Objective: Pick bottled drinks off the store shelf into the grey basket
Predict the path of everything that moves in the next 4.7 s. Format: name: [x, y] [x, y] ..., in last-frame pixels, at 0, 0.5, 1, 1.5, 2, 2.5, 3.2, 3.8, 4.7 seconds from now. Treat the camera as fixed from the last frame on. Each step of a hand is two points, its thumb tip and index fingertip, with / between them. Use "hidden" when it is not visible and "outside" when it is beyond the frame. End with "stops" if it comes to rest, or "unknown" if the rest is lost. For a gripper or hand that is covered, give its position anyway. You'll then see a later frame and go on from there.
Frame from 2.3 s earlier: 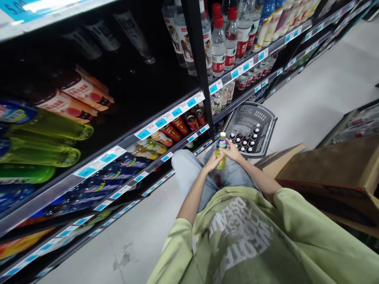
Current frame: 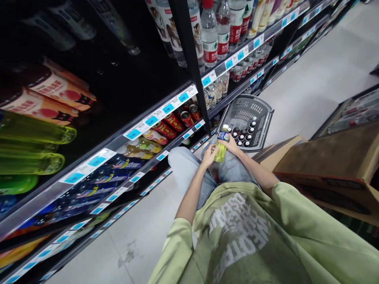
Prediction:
yellow drink bottle with blue label: [222, 144] [223, 144] [224, 145] [226, 146] [226, 145] [225, 149] [228, 150] [228, 150] [230, 153]
left hand: [219, 148]/[217, 146] [219, 152]/[218, 146] [224, 153]/[219, 148] [225, 147]/[222, 150] [225, 150]/[221, 152] [227, 158]/[223, 150] [228, 151]/[224, 150] [228, 155]/[226, 150] [231, 158]/[228, 153]
right hand: [218, 140]/[222, 136] [218, 140]/[223, 136] [222, 137]/[224, 135] [226, 135]/[226, 134] [226, 134]/[225, 134] [228, 132]/[224, 135] [232, 133]/[229, 136] [233, 132]/[229, 136] [235, 131]/[233, 137]

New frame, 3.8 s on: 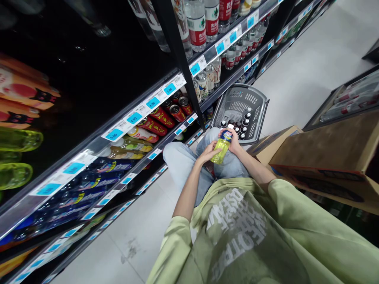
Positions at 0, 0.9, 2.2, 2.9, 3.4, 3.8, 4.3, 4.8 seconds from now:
yellow drink bottle with blue label: [223, 144] [225, 148] [241, 120] [242, 107] [240, 110] [238, 108] [239, 112] [239, 112]
left hand: [223, 150]/[221, 145] [227, 153]/[223, 148] [214, 140]/[216, 138] [218, 149]/[217, 143] [217, 155]/[219, 146] [215, 153]/[217, 144] [216, 151]/[214, 143] unknown
right hand: [228, 126]/[224, 131] [229, 125]/[228, 132] [254, 112]/[257, 118] [241, 102]/[244, 104] [240, 103]/[241, 104] [238, 102]/[238, 101] [202, 132]/[202, 133] [208, 143]/[208, 132]

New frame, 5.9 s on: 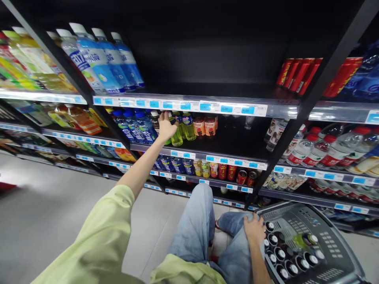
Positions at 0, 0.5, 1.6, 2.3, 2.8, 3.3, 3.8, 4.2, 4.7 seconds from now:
yellow drink bottle with blue label: [175, 131] [173, 138] [198, 187] [203, 186] [207, 208] stops
left hand: [178, 123]/[171, 112] [182, 131]/[180, 133] [203, 170]/[200, 173] [206, 170]/[205, 173] [211, 184]/[209, 189] [211, 186]/[210, 190] [208, 187]/[208, 189] stops

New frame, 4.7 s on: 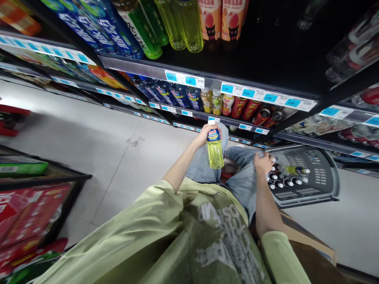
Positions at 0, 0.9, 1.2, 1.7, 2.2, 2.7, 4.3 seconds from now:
yellow drink bottle with blue label: [215, 145] [215, 145] [216, 146] [219, 147] [220, 148] [211, 158] [219, 158]
left hand: [218, 127]/[216, 128] [218, 128]/[217, 127] [221, 129]/[219, 127] [224, 128]/[222, 128] [225, 128]/[223, 130] [215, 133]/[213, 137] [225, 140]/[223, 142]
right hand: [258, 154]/[263, 153] [258, 154]/[263, 153] [258, 154]/[263, 153] [259, 155]/[264, 153] [212, 167]/[225, 160] [210, 178]/[209, 175] [214, 174]/[224, 168]

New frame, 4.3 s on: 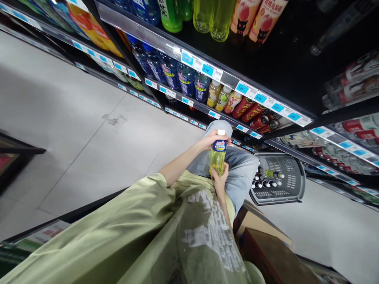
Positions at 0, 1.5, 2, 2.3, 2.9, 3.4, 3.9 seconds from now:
yellow drink bottle with blue label: [219, 154] [219, 157] [218, 156] [217, 156] [221, 163] [224, 165] [225, 183]
left hand: [230, 138]/[226, 139] [227, 137]/[222, 138] [224, 136]/[222, 136] [226, 134]/[224, 133] [238, 147]/[236, 144] [232, 172]/[231, 161] [225, 192]/[235, 182]

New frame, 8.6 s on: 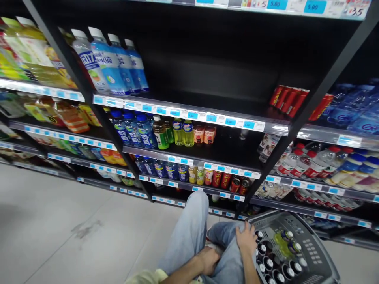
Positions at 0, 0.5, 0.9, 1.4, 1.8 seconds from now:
peach tea bottle with pink label: [210, 134] [210, 134] [210, 134] [211, 133] [217, 155]
left hand: [217, 268]/[219, 269] [215, 168]/[219, 166] [217, 129]/[216, 124] [217, 139]/[216, 137] [222, 152]/[220, 155]

